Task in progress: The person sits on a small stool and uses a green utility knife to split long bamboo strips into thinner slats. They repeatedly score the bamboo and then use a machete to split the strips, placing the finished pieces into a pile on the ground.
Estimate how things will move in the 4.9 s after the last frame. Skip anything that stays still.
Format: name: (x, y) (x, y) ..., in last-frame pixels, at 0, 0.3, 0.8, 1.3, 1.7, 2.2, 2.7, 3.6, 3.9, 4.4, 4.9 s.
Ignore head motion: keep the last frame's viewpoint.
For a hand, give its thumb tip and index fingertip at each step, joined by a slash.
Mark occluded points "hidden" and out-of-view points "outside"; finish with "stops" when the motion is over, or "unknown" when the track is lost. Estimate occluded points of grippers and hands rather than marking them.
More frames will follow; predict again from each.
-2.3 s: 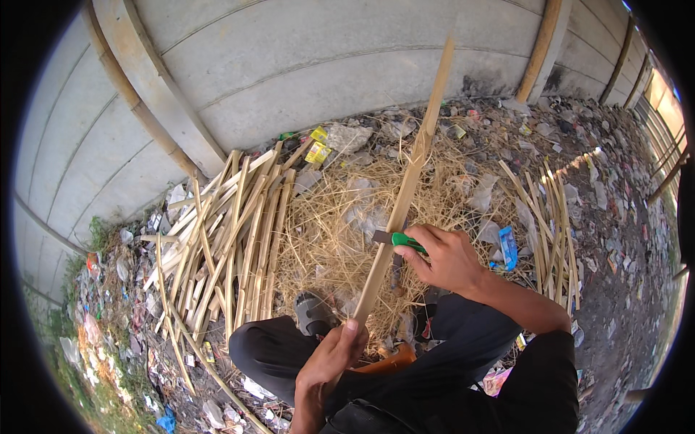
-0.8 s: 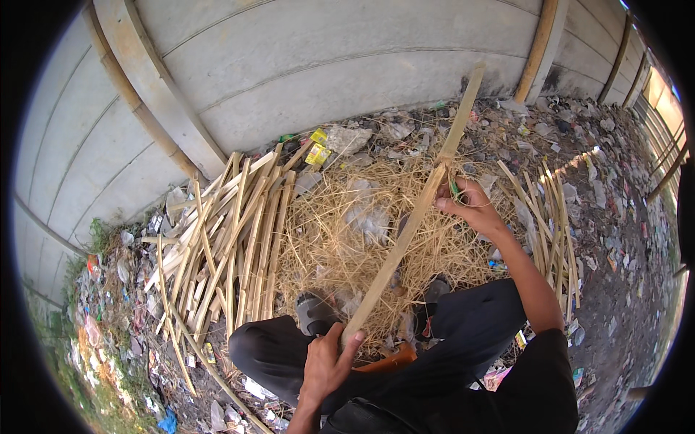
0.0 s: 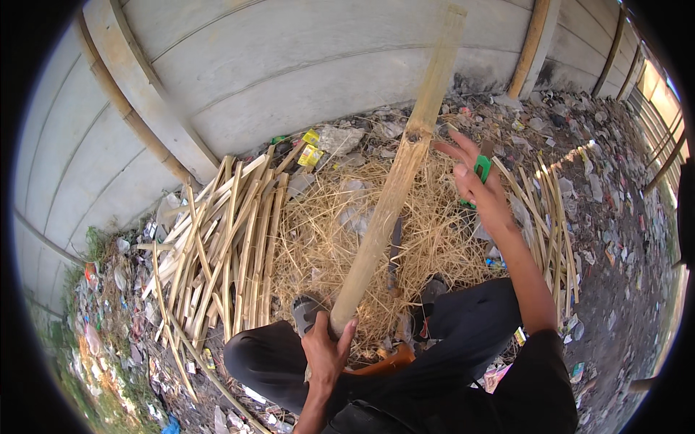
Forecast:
wide bamboo strip: (390, 206) (414, 214) (411, 221) (397, 260) (398, 282) (376, 273) (253, 219) (351, 181) (378, 182) (386, 190) (391, 221)
green utility knife: (480, 170) (476, 177) (473, 186) (470, 233) (483, 243) (503, 206) (516, 175) (375, 260) (377, 263) (395, 237) (425, 188)
left hand: (353, 320)/(333, 326) (365, 325)/(342, 329) (354, 330)/(332, 331) (307, 366)/(285, 360) (288, 382)/(268, 370) (259, 383)/(242, 374) (212, 365)/(210, 378) (332, 308)/(341, 326) (350, 309)/(353, 323) (354, 316)/(353, 328) (356, 334)/(353, 342)
right hand: (456, 161)/(452, 136) (448, 175)/(441, 153) (458, 179)/(460, 179) (467, 237)/(452, 237) (466, 266)/(465, 276) (494, 229)/(488, 246) (508, 177)/(519, 182) (377, 273)/(380, 250) (379, 277)/(381, 254) (394, 250)/(398, 231) (419, 199)/(427, 189)

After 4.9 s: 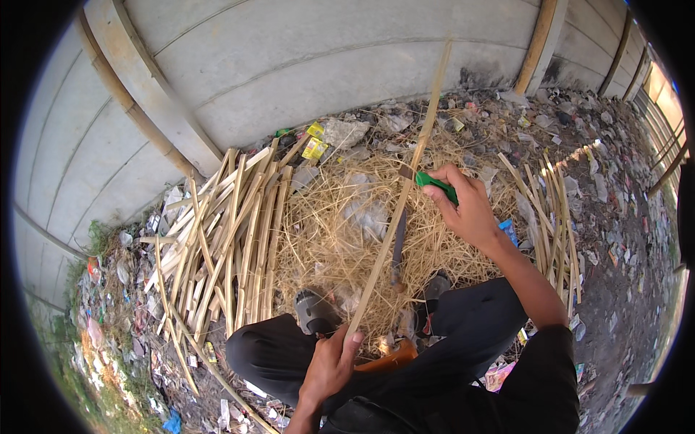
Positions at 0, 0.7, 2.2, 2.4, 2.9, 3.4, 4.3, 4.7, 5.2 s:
wide bamboo strip: (396, 217) (405, 225) (336, 205) (280, 173) (205, 306) (252, 313) (326, 298) (352, 315) (343, 306)
green utility knife: (431, 183) (459, 189) (487, 169) (499, 167) (420, 246) (433, 218) (478, 181) (474, 188) (476, 187)
left hand: (359, 331)/(356, 339) (349, 343)/(330, 344) (285, 335)/(256, 338) (258, 319)/(239, 327) (257, 280)/(272, 266) (308, 290)/(307, 279) (336, 392)/(317, 357) (348, 369)/(312, 314) (343, 342)/(325, 317)
right hand: (425, 195)/(433, 184) (439, 203)/(445, 198) (479, 162)/(476, 144) (481, 163)/(478, 145) (400, 249)/(389, 211) (411, 215)/(402, 235) (462, 171)/(460, 193) (455, 179)/(454, 200) (461, 174)/(446, 188)

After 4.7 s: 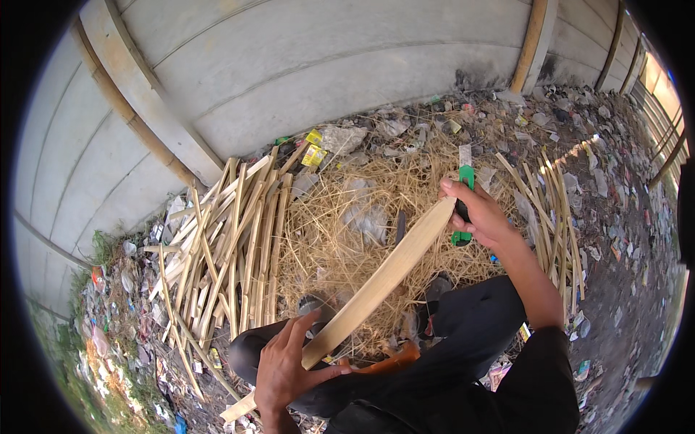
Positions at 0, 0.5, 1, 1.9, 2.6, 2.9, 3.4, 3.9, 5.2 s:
wide bamboo strip: (350, 317) (342, 309) (352, 295) (352, 291) (339, 297) (346, 297) (348, 299) (347, 303) (300, 309)
green utility knife: (466, 189) (474, 188) (409, 233) (400, 235) (419, 200) (388, 250) (395, 235) (379, 267) (421, 206)
left hand: (348, 370)/(311, 317) (342, 344)/(324, 320) (352, 333)/(337, 305) (352, 322)/(336, 331) (341, 338)/(322, 346) (349, 332)/(326, 346) (353, 331)/(327, 345) (354, 332)/(328, 341) (307, 339)/(287, 350)
right hand: (447, 180)/(446, 201) (452, 175)/(439, 190) (408, 250)/(411, 233) (396, 252)/(403, 235) (427, 207)/(431, 193) (394, 260)/(401, 242) (405, 236)/(409, 223) (389, 273)/(395, 257) (431, 207)/(435, 203)

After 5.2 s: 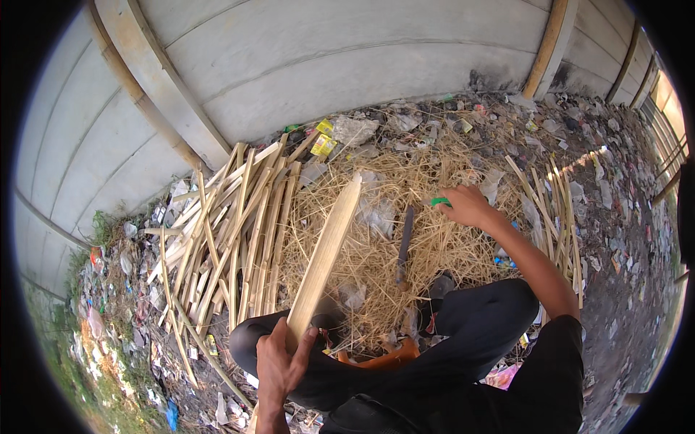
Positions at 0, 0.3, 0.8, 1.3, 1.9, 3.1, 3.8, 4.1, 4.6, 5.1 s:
wide bamboo strip: (308, 298) (259, 268) (250, 274) (267, 288) (280, 305) (283, 309) (283, 307) (283, 311) (285, 309) (304, 300)
green utility knife: (439, 202) (451, 216) (455, 230) stops
machete: (405, 244) (405, 244) (403, 240) (404, 217) (368, 238) (373, 208) (374, 254) (373, 223) (369, 242) (366, 249)
left hand: (314, 330)/(292, 340) (268, 287)/(247, 296) (310, 259)/(304, 250) (312, 273)/(307, 268) (313, 282)/(307, 284) (322, 282)/(306, 289) (324, 281)/(308, 289) (324, 282)/(308, 289) (325, 282)/(310, 288) (326, 275)/(316, 300)
right hand: (444, 204)/(447, 200) (453, 214)/(458, 209) (392, 271)/(410, 268) (406, 254)/(407, 264) (377, 270)/(380, 279) (376, 250)/(377, 256) (376, 278)/(383, 287) (374, 259)/(375, 267) (375, 268)/(380, 279) (376, 270)/(380, 281)

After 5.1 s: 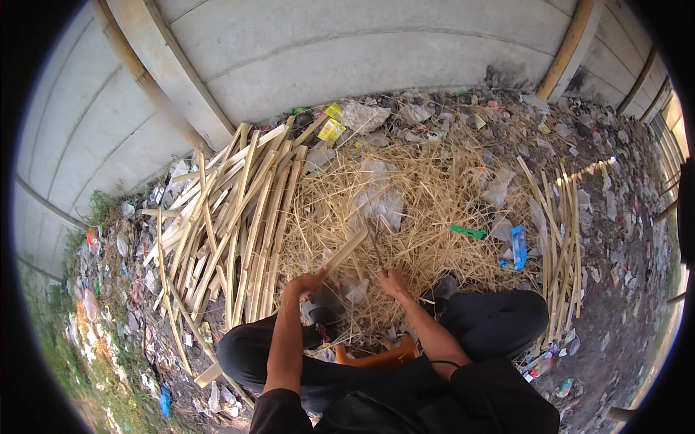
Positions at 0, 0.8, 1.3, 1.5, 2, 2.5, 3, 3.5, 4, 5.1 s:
wide bamboo strip: (304, 291) (264, 299) (248, 274) (250, 279) (271, 297) (294, 299) (299, 303) (296, 306) (296, 301) (301, 306)
machete: (376, 247) (382, 230) (384, 239) (386, 242) (409, 224) (386, 238) (387, 244) (386, 238) (385, 241) (386, 222)
left hand: (327, 267)/(316, 291) (328, 254)/(314, 276) (318, 243)/(300, 264) (329, 252)/(299, 272) (334, 251)/(327, 275) (325, 273)/(318, 269) (331, 274)/(326, 269) (333, 272)/(323, 282) (330, 267)/(321, 267) (330, 274)/(334, 262)
right hand: (379, 264)/(383, 275) (377, 254)/(375, 253) (380, 266)/(381, 263) (384, 267)/(385, 267) (400, 257)/(402, 258) (384, 265)/(388, 267) (386, 269)/(388, 270) (387, 270)/(392, 273) (386, 266)/(390, 267) (389, 257)/(392, 262)

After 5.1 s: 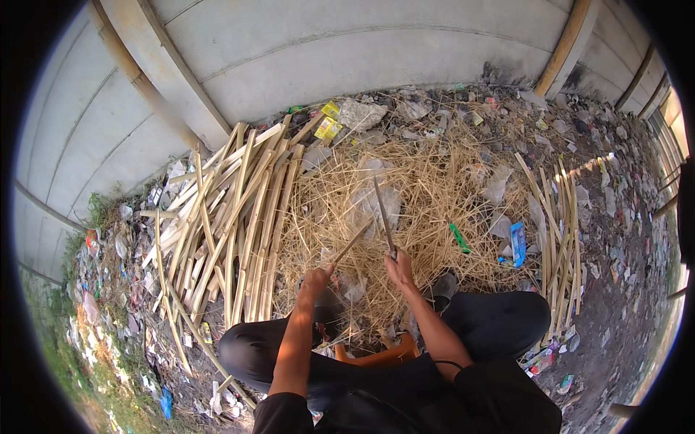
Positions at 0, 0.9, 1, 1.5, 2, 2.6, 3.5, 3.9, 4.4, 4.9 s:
wide bamboo strip: (300, 304) (300, 303) (300, 304) (297, 305) (295, 308) (296, 307) (297, 301) (292, 246) (310, 274) (308, 280)
machete: (384, 219) (384, 239) (388, 215) (383, 227) (382, 227) (381, 206) (380, 238) (425, 187) (497, 170) (505, 171)
left hand: (328, 272)/(333, 259) (323, 270)/(327, 256) (323, 275)/(333, 261) (336, 272)/(322, 278) (331, 275)/(321, 279) (330, 274)/(319, 283) (329, 267)/(319, 286) (316, 222)/(318, 259) (315, 258)/(316, 300) (311, 264)/(312, 312)
right hand: (388, 255)/(390, 259) (386, 265)/(391, 268) (387, 252)/(391, 256) (390, 263)/(394, 267) (386, 261)/(391, 266) (382, 250)/(386, 251) (384, 272)/(386, 276) (407, 223)/(406, 217) (445, 219)/(442, 210) (434, 220)/(437, 206)

